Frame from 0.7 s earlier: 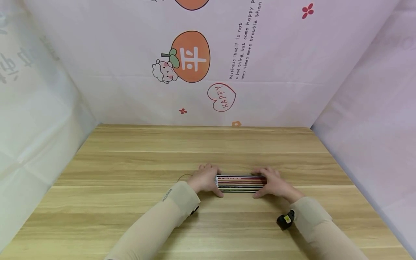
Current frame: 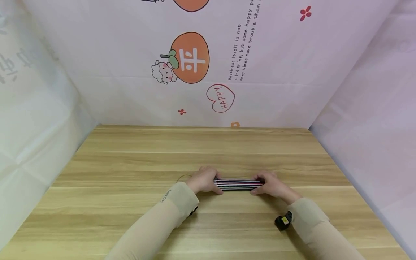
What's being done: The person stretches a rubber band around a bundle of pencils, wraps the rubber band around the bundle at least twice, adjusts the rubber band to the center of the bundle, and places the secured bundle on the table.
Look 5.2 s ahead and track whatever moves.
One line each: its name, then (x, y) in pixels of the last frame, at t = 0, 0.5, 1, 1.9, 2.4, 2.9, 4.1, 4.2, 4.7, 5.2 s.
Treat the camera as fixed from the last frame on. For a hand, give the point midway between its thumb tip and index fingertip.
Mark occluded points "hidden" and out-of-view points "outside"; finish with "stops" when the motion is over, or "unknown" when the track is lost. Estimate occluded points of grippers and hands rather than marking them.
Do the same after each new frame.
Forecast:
bundle of pencils: (240, 185) (240, 185) (240, 185) (241, 177) (239, 170) (234, 170) (226, 173) (226, 172) stops
left hand: (226, 188) (224, 190) (224, 191) (228, 184) (228, 172) (226, 171) (219, 175) (216, 173) (206, 182) (198, 190)
right hand: (255, 189) (256, 190) (256, 191) (257, 182) (257, 172) (250, 169) (242, 174) (242, 173) stops

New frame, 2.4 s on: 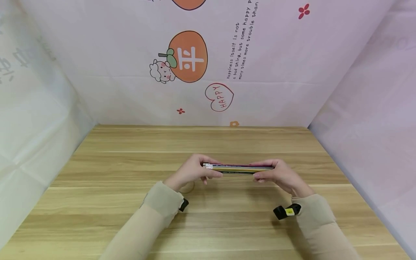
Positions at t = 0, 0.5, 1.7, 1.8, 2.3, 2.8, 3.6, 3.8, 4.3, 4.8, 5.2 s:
bundle of pencils: (238, 169) (232, 169) (225, 173) (225, 171) (227, 170) (227, 169) (228, 168) (228, 168) (228, 168) (227, 169) (224, 170)
rubber band: (187, 186) (187, 186) (187, 186) (187, 186) (187, 186) (187, 184) (191, 173) (191, 169) (191, 168) (196, 168) (208, 170)
left hand: (227, 171) (224, 170) (218, 174) (215, 172) (205, 181) (197, 189) (198, 169) (198, 164) (198, 163) (203, 158) (215, 162)
right hand: (256, 171) (249, 168) (240, 173) (241, 172) (243, 170) (242, 170) (244, 169) (244, 169) (244, 169) (243, 170) (241, 170)

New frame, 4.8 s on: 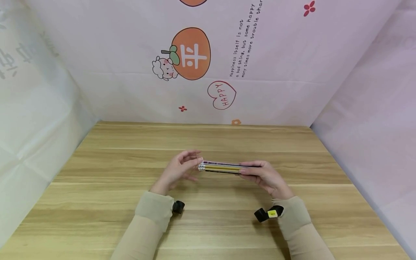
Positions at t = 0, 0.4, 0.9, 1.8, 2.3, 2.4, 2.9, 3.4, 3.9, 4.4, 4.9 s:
bundle of pencils: (229, 168) (226, 168) (226, 166) (229, 154) (230, 151) (230, 151) (229, 152) (231, 155) (235, 161) (236, 169) (235, 174)
rubber band: (199, 167) (211, 168) (214, 170) (218, 166) (222, 161) (223, 161) (220, 157) (218, 160) (222, 162) (222, 173) (218, 181)
left hand: (205, 156) (217, 161) (220, 164) (231, 168) (225, 159) (225, 159) (221, 156) (215, 154) (212, 155) (219, 160) (225, 172)
right hand: (245, 169) (243, 169) (243, 166) (246, 158) (248, 155) (248, 155) (247, 156) (250, 158) (253, 162) (254, 168) (252, 172)

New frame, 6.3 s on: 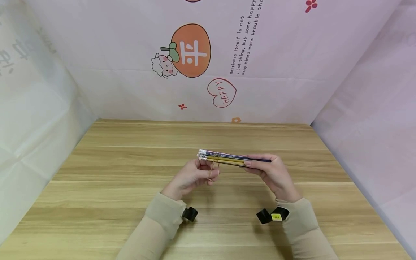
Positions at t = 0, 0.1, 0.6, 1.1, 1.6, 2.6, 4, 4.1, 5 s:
bundle of pencils: (234, 160) (234, 159) (232, 155) (232, 153) (233, 149) (231, 152) (234, 167) (234, 166) (229, 166)
rubber band: (214, 167) (216, 166) (220, 160) (222, 153) (226, 154) (213, 150) (213, 173) (211, 171) (209, 167)
left hand: (221, 171) (221, 174) (224, 177) (229, 163) (223, 153) (210, 147) (223, 172) (222, 173) (215, 173)
right hand: (251, 160) (251, 158) (251, 157) (250, 155) (252, 153) (250, 156) (252, 168) (253, 167) (247, 167)

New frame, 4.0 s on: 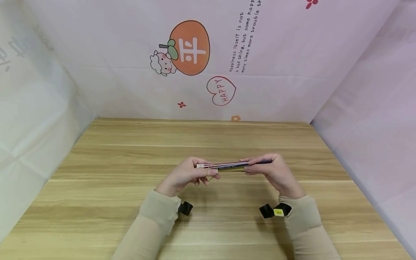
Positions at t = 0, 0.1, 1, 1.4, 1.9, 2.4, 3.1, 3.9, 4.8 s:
bundle of pencils: (233, 166) (233, 165) (229, 165) (229, 164) (230, 163) (229, 163) (227, 164) (225, 167) (224, 170)
rubber band: (212, 172) (211, 170) (208, 166) (207, 165) (209, 161) (209, 163) (210, 163) (210, 166) (209, 171)
left hand: (222, 171) (221, 171) (214, 172) (209, 167) (203, 155) (211, 158) (219, 163) (218, 167) (218, 172)
right hand: (252, 167) (252, 166) (247, 165) (247, 165) (247, 163) (247, 163) (244, 164) (241, 166) (237, 170)

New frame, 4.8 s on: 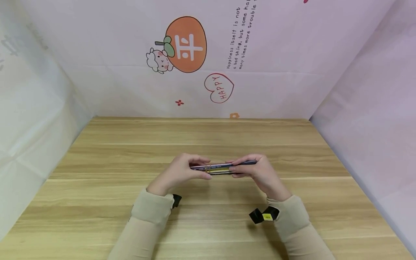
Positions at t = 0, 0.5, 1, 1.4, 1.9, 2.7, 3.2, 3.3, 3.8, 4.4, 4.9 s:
bundle of pencils: (222, 168) (220, 170) (223, 170) (221, 170) (220, 170) (219, 170) (218, 170) (218, 170) (220, 166) (220, 158) (221, 159)
rubber band: (207, 170) (208, 169) (211, 170) (212, 170) (214, 170) (215, 170) (215, 170) (215, 170) (219, 167) (220, 158) (221, 159)
left hand: (216, 170) (219, 174) (224, 173) (220, 174) (226, 174) (226, 173) (226, 174) (224, 174) (215, 171) (205, 154) (196, 153)
right hand: (235, 168) (230, 165) (234, 167) (234, 168) (231, 170) (230, 169) (229, 169) (229, 169) (235, 163) (241, 157) (240, 151)

